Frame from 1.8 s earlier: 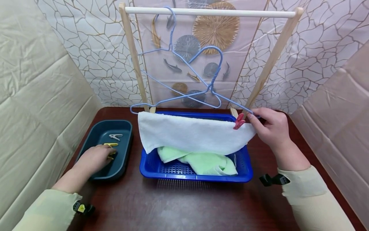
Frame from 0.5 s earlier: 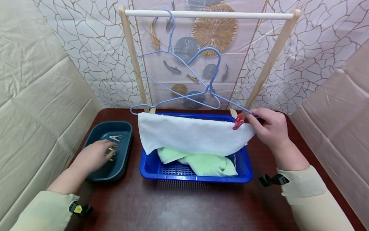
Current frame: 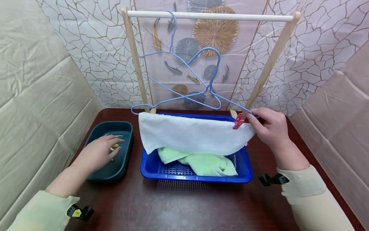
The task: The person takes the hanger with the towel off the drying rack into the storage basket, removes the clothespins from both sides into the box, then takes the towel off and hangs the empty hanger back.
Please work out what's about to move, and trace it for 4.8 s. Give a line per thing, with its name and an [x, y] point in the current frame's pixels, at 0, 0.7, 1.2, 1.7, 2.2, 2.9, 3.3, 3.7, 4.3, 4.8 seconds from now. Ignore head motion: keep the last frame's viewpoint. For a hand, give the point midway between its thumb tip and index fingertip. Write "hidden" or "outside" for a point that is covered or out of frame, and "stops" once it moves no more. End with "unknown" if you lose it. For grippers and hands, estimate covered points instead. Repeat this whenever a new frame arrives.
blue wire hanger: [206, 92] [205, 92] [204, 93] [202, 93] [201, 93] [199, 93] stops
white towel: [195, 134] [194, 134] [194, 135] [193, 136] [193, 136] [193, 137] [194, 141] [198, 145] [176, 129] [177, 129]
left hand: [127, 145] [134, 141] [142, 138] [159, 134] [176, 129] [195, 125] [207, 124] [218, 124] [234, 121] [238, 120]

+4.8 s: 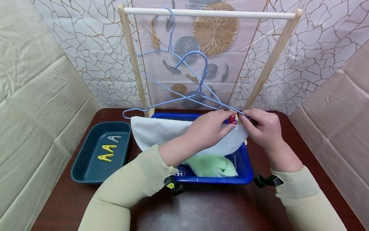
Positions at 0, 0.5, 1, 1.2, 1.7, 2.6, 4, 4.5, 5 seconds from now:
white towel: [176, 130] [176, 130] [177, 130] [177, 129] [177, 128] [176, 127] [197, 145] [195, 144] [191, 137]
red clothespin: [232, 120] [232, 120] [234, 121] [234, 123] [230, 125] [229, 122] [211, 121] [202, 121] [186, 118]
left hand: [239, 121] [239, 123] [240, 125] [240, 125] [237, 122] [233, 118] [215, 121] [208, 121] [192, 118]

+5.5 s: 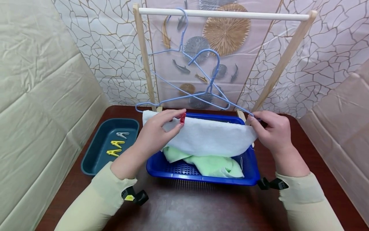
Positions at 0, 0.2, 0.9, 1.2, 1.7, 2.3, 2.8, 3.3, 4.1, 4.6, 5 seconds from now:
red clothespin: [183, 118] [175, 119] [155, 123] [150, 126] [142, 128] [132, 136] [121, 147] [114, 154] [113, 157] [114, 160] [114, 161]
left hand: [188, 118] [181, 119] [161, 125] [156, 126] [148, 128] [139, 136] [131, 146] [125, 152] [122, 159] stops

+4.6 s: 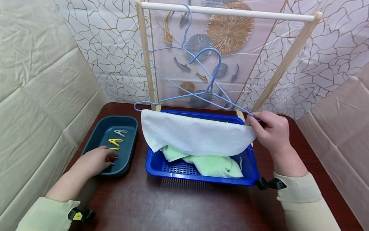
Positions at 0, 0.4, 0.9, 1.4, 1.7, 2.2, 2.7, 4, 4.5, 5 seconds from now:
blue wire hanger: [208, 92] [207, 92] [208, 91] [209, 90] [211, 89] [212, 88] [214, 87] [218, 83] stops
white towel: [197, 135] [197, 135] [197, 135] [198, 134] [199, 133] [200, 132] [200, 132] [202, 129] stops
left hand: [119, 160] [120, 160] [122, 156] [126, 146] [132, 143] [142, 130] [148, 120] [149, 111] stops
right hand: [252, 117] [252, 117] [253, 116] [254, 116] [256, 116] [258, 116] [259, 115] [263, 113] [264, 114] [266, 114]

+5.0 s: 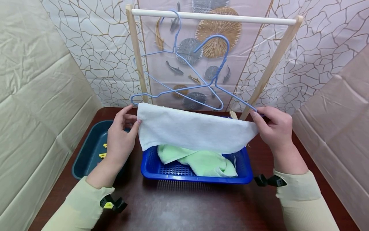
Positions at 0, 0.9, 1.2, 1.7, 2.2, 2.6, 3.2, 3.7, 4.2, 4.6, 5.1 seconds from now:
left hand: [141, 113] [144, 113] [145, 114] [146, 116] [145, 109] [144, 105] [145, 106] [147, 107] [148, 107] stops

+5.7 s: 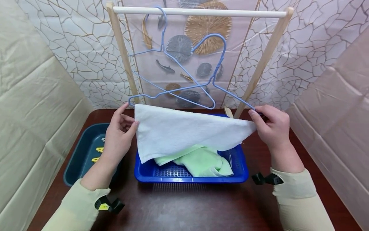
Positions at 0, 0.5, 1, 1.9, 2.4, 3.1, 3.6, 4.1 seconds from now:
left hand: [138, 111] [141, 114] [143, 117] [144, 119] [145, 122] [146, 124] [147, 126] [149, 128]

